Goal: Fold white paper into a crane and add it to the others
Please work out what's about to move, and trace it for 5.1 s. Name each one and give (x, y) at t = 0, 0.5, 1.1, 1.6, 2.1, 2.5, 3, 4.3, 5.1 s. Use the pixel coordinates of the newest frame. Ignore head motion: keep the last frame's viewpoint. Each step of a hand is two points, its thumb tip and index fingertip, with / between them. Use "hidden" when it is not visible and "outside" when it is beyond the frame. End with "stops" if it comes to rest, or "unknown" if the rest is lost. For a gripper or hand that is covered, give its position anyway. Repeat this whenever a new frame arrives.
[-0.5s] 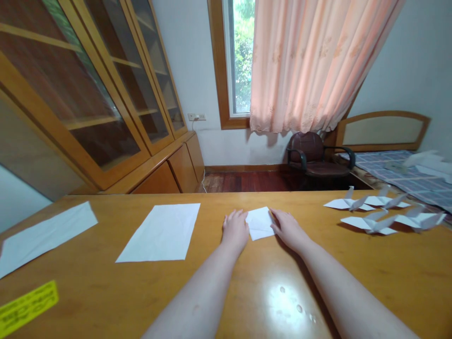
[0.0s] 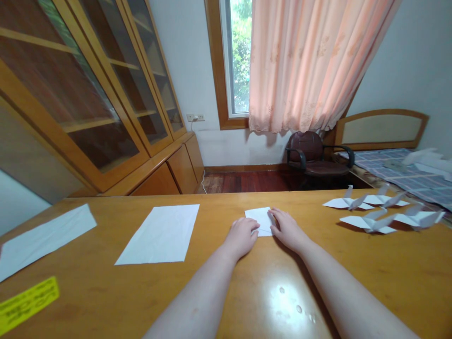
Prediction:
left hand: (257, 232)/(262, 228) (262, 234)/(261, 235) (260, 234)/(256, 221) (259, 235)/(256, 218) (249, 226)/(254, 220) (259, 228)/(256, 221) (255, 229)/(260, 224) (245, 222)/(250, 218) (251, 227)/(250, 218)
right hand: (273, 226)/(269, 212) (274, 220)/(270, 211) (275, 224)/(264, 221) (276, 220)/(268, 216) (271, 223)/(271, 224) (267, 226)/(268, 231) (268, 224)/(271, 229) (269, 228)/(262, 219) (269, 228)/(270, 213)

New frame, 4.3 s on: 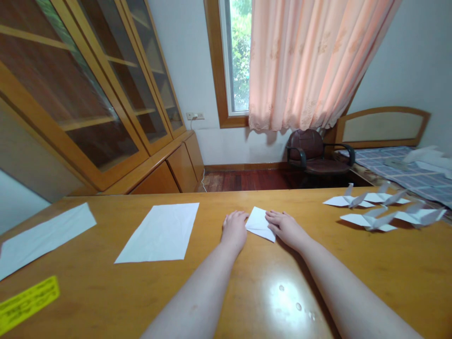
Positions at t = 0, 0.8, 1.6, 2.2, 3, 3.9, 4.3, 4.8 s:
small folded white paper: (260, 224) (261, 224) (264, 227) (264, 228) (268, 219) (264, 222) (264, 223) (261, 218)
left hand: (245, 221)/(250, 216) (251, 225)/(250, 216) (253, 227)/(256, 225) (252, 224)/(257, 215) (253, 223)/(260, 217) (260, 231)/(263, 226) (265, 239)/(265, 224) (260, 229)/(263, 229)
right hand: (269, 226)/(262, 218) (269, 226)/(270, 211) (269, 229)/(272, 224) (270, 229)/(268, 227) (275, 218)/(273, 219) (274, 229)/(266, 225) (265, 236)/(262, 217) (265, 227)/(264, 219)

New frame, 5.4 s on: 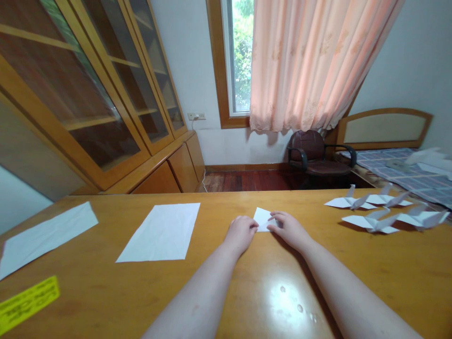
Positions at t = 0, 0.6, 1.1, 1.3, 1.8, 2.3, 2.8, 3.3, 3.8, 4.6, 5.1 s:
left hand: (256, 228)/(259, 228) (257, 229)/(262, 228) (263, 236)/(267, 226) (263, 236)/(266, 226) (263, 237)/(266, 225) (270, 249)/(272, 226) (270, 246)/(263, 221) (269, 243)/(261, 219) (261, 231)/(257, 217) (251, 225)/(250, 224) (253, 227)/(251, 220)
right hand: (270, 226)/(268, 221) (271, 225)/(269, 217) (269, 226)/(270, 215) (269, 226)/(270, 215) (271, 225)/(270, 214) (272, 223)/(271, 214) (273, 222)/(275, 211) (279, 219)/(284, 208) (282, 214)/(281, 209) (272, 226)/(270, 214) (271, 223)/(271, 225)

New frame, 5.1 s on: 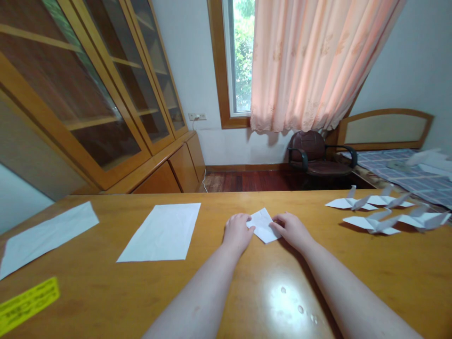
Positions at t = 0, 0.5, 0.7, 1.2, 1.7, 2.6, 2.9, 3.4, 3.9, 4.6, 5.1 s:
left hand: (253, 228)/(252, 221) (260, 233)/(261, 227) (262, 236)/(263, 227) (262, 236)/(262, 217) (263, 237)/(264, 220) (262, 237)/(261, 227) (262, 237)/(258, 227) (261, 235)/(256, 223) stops
right hand: (271, 223)/(272, 225) (272, 223)/(272, 223) (271, 224)/(270, 222) (271, 223)/(274, 227) (272, 224)/(270, 223) (273, 221)/(270, 221) (273, 222)/(270, 223) (273, 221)/(270, 221) (274, 221)/(271, 222) (275, 220)/(271, 217) (275, 221)/(271, 214)

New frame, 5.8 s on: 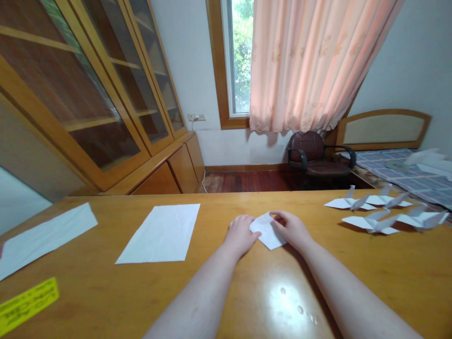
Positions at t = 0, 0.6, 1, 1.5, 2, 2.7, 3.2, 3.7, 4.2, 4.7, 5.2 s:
left hand: (259, 234)/(257, 221) (260, 234)/(257, 221) (259, 234)/(257, 220) (259, 233)/(256, 221) (258, 233)/(256, 228) (262, 235)/(267, 227) (263, 237)/(259, 218) (263, 236)/(256, 216) (265, 239)/(263, 219) (266, 238)/(259, 217) (255, 230)/(258, 221)
right hand: (274, 221)/(270, 216) (274, 222)/(268, 218) (273, 224)/(266, 216) (273, 223)/(270, 225) (274, 231)/(266, 231) (271, 229)/(266, 230) (269, 230)/(263, 225) (265, 235)/(258, 223) (266, 235)/(261, 218) (265, 236)/(261, 217) (265, 234)/(266, 215)

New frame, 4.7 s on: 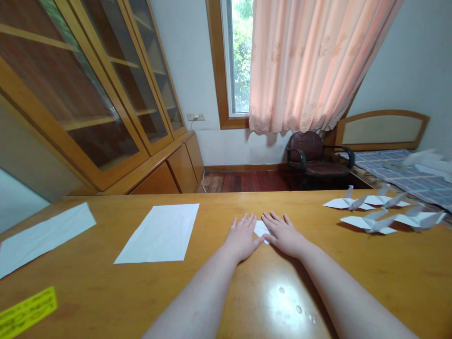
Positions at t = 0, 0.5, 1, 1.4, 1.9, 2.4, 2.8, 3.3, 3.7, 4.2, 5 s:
left hand: (265, 238)/(258, 217) (254, 230)/(257, 221) (257, 231)/(257, 224) (260, 234)/(260, 225) (257, 231)/(260, 233) (261, 234)/(263, 226) (261, 235)/(262, 224) (258, 232)/(257, 217) (259, 233)/(259, 218) (259, 233)/(257, 219) (259, 226)/(258, 217)
right hand: (264, 236)/(260, 217) (264, 234)/(265, 215) (268, 227)/(268, 214) (271, 225)/(268, 228) (269, 228)/(265, 227) (267, 230)/(265, 224) (268, 228)/(269, 225) (267, 228)/(266, 228) (265, 229)/(264, 218) (274, 225)/(266, 226) (267, 230)/(259, 219)

